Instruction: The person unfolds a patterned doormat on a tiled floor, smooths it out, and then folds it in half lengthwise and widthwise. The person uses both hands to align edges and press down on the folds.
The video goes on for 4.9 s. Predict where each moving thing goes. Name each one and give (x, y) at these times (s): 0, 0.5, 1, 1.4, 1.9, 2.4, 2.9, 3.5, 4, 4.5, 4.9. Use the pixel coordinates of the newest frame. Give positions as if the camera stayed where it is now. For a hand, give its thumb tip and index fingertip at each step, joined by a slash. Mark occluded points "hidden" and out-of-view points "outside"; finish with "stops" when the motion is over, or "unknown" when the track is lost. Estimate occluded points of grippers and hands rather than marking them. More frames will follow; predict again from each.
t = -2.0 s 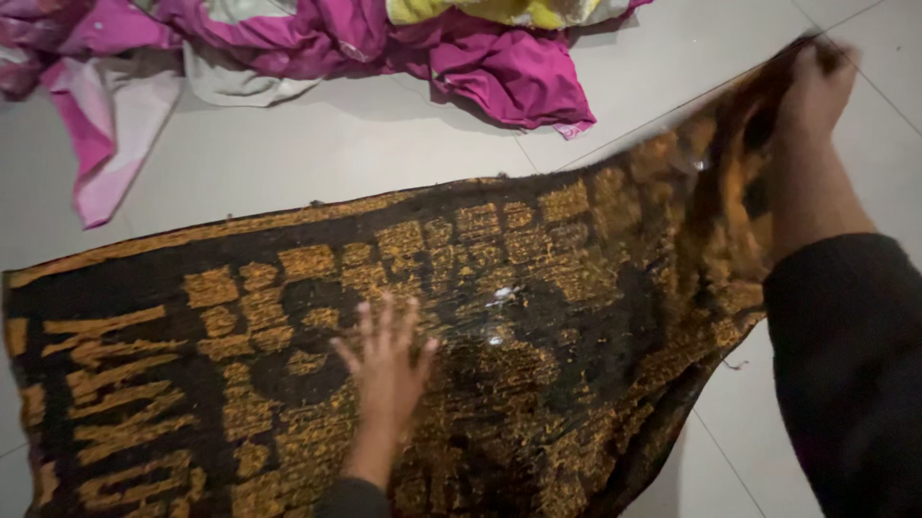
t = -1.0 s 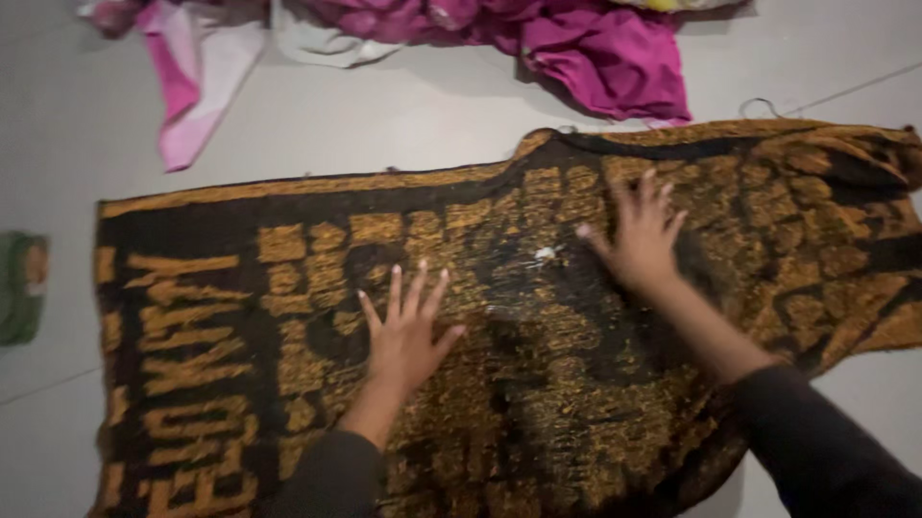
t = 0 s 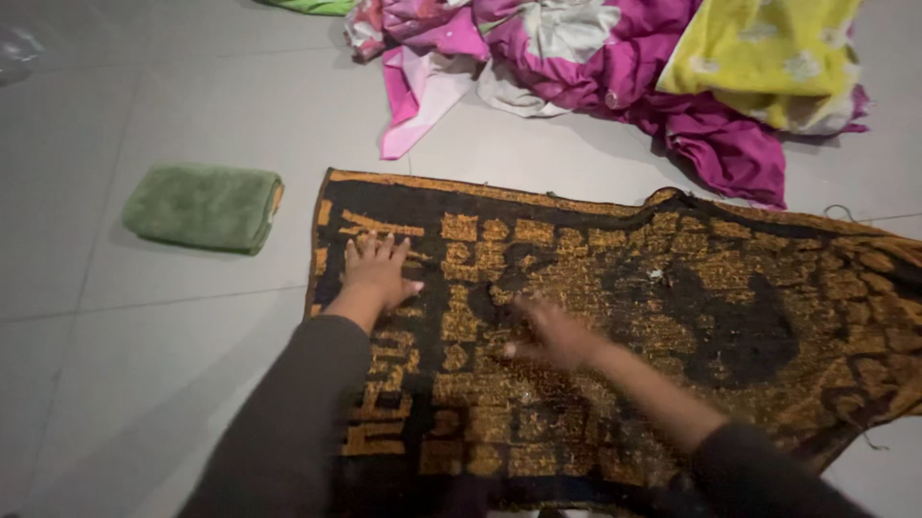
black and orange Hello Kitty doormat: (619, 345) (583, 314) (566, 303) (567, 313) (560, 323) (567, 322) (594, 315) (610, 315) (618, 322) (647, 327) (667, 321)
left hand: (422, 283)/(407, 239) (434, 231)/(415, 203) (406, 208)/(396, 184) (371, 268)/(368, 237) (319, 315)/(306, 283) (337, 314)/(321, 283) (354, 303)/(331, 270) (495, 329)/(485, 289) (517, 336)/(511, 294) (614, 331)/(606, 275) (699, 301)/(691, 239)
right hand: (500, 354)/(506, 290) (427, 377)/(455, 323) (412, 392)/(437, 334) (360, 470)/(352, 416) (341, 489)/(316, 455) (404, 390)/(427, 335) (448, 379)/(477, 329) (592, 364)/(631, 335) (692, 387)/(739, 384) (711, 371)/(750, 357) (788, 353)/(816, 317)

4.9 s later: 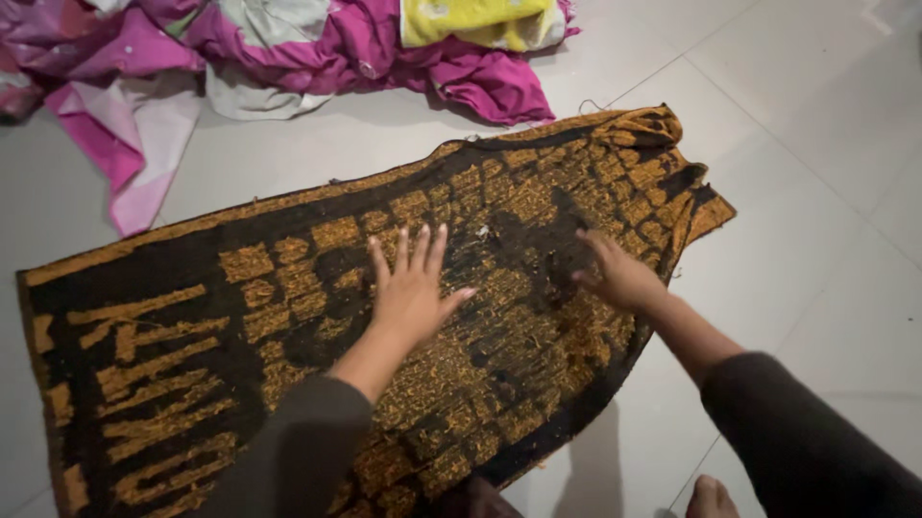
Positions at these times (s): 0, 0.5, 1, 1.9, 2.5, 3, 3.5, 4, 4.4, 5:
black and orange Hello Kitty doormat: (468, 305) (490, 310) (506, 317) (488, 318) (487, 311) (480, 310) (473, 324) (480, 322) (482, 307) (477, 294)
left hand: (477, 283)/(445, 221) (539, 249)/(527, 216) (598, 288)/(579, 255) (671, 346)/(667, 337) (666, 400)/(666, 390) (624, 354)/(623, 344) (624, 401)/(581, 336) (590, 330)/(549, 300) (560, 263)/(509, 236) (572, 239)/(512, 209)
right hand: (576, 279)/(584, 236) (592, 279)/(592, 221) (708, 244)/(701, 226) (693, 226)/(712, 213) (802, 272)/(807, 254) (725, 270)/(735, 246) (765, 325)/(767, 310) (694, 215)/(699, 213) (669, 142)/(658, 146) (643, 103)/(641, 100)

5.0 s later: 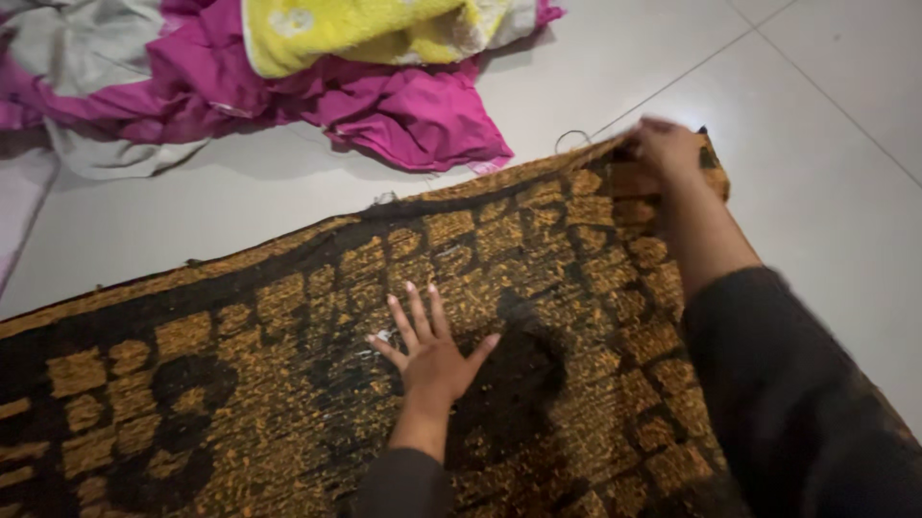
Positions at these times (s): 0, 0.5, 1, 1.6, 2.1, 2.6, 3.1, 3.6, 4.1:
black and orange Hello Kitty doormat: (375, 403) (369, 409) (366, 437) (381, 442) (390, 433) (396, 425) (372, 435) (390, 446) (378, 455)
left hand: (497, 339)/(428, 289) (496, 336)/(425, 288) (495, 345)/(425, 291) outside/(514, 478) outside/(618, 473) outside/(660, 444) outside/(666, 466) (534, 511)/(497, 449) outside
right hand: (636, 122)/(637, 113) (609, 161)/(633, 120) (602, 233)/(633, 181) (680, 399)/(723, 342) (740, 421)/(793, 383) (766, 424)/(816, 386) (781, 443)/(827, 405) (571, 481)/(578, 407) outside

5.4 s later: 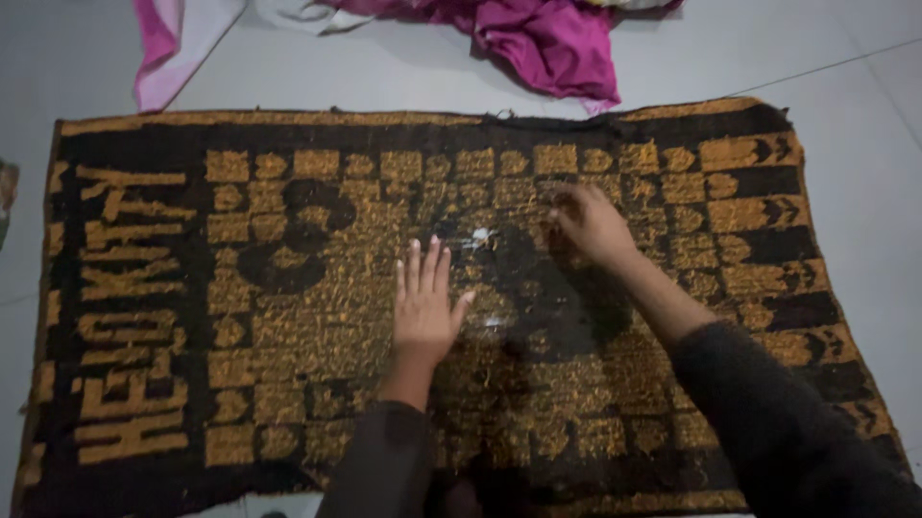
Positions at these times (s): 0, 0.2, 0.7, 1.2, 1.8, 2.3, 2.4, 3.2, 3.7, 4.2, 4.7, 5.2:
black and orange Hello Kitty doormat: (461, 302) (447, 305) (442, 303) (450, 298) (419, 297) (413, 308) (415, 304) (431, 308) (455, 304) (456, 288) (462, 276) (477, 276)
left hand: (472, 291)/(443, 245) (469, 222)/(453, 189) (442, 130)/(450, 106) (475, 125)/(439, 84) (507, 161)/(479, 121) (513, 161)/(485, 122) (513, 161)/(486, 121) (484, 159)/(463, 125) (382, 228)/(342, 201) (350, 282)/(308, 249) (281, 352)/(232, 335) (271, 363)/(205, 351)
right hand: (557, 216)/(562, 191) (580, 144)/(583, 128) (588, 84)/(594, 79) (582, 101)/(602, 65) (721, 100)/(739, 102) (751, 109)/(775, 91) (719, 109)/(755, 87) (587, 170)/(619, 128) (558, 208)/(583, 162) (531, 246)/(550, 191) (438, 362)/(428, 304) (434, 359)/(426, 303)

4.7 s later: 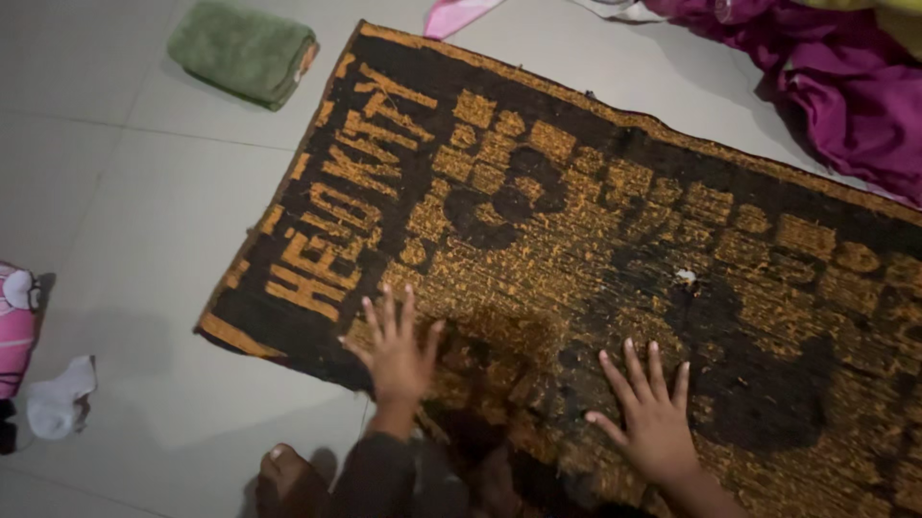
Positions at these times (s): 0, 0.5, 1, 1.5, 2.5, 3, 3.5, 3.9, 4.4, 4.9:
black and orange Hello Kitty doormat: (627, 331) (644, 339) (625, 339) (622, 336) (652, 329) (685, 346) (687, 329) stops
left hand: (441, 323)/(407, 286) (427, 328)/(381, 289) (378, 347)/(363, 293) (326, 310)/(320, 256) (306, 316)/(289, 273) (339, 295)/(314, 248) (372, 287)/(347, 241) (453, 241)/(445, 187) (543, 169)/(527, 125) (570, 139)/(559, 101)
right hand: (586, 417)/(604, 355) (581, 410)/(601, 351) (550, 410)/(561, 326) (414, 365)/(414, 283) (429, 461)/(385, 419) (484, 426)/(526, 374) (543, 433)/(599, 389) (657, 364)/(726, 336) (695, 205)/(749, 168) (693, 189)/(752, 164)

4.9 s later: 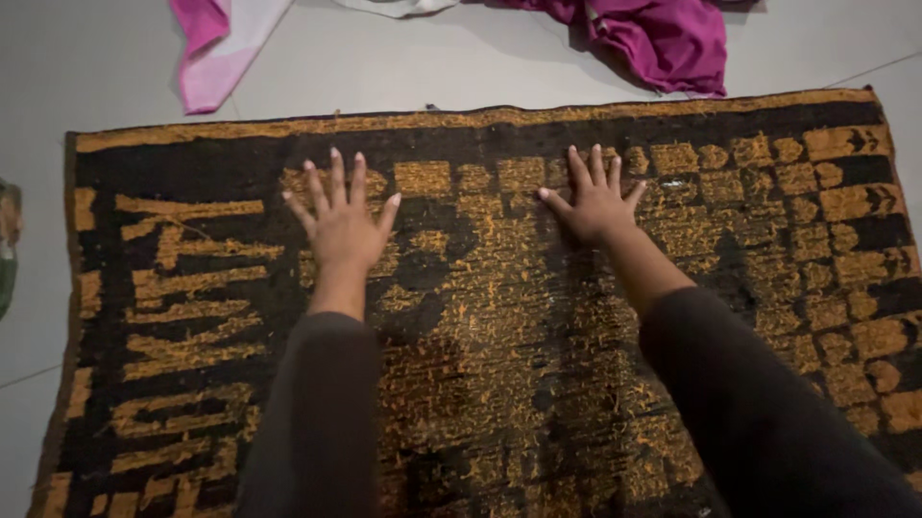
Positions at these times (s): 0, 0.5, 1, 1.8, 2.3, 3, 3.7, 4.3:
left hand: (397, 194)/(359, 152) (392, 195)/(355, 154) (388, 195)/(358, 155) (385, 187)/(349, 147) (380, 327)/(330, 279) (187, 487)/(124, 462) (226, 427)/(168, 396) (450, 438)/(410, 384)
right hand: (539, 194)/(573, 147) (579, 175)/(616, 132) (535, 143)/(566, 101) (720, 297)/(776, 267) (734, 398)/(795, 364) outside/(423, 449) (595, 452)/(636, 394) (669, 437)/(699, 380)

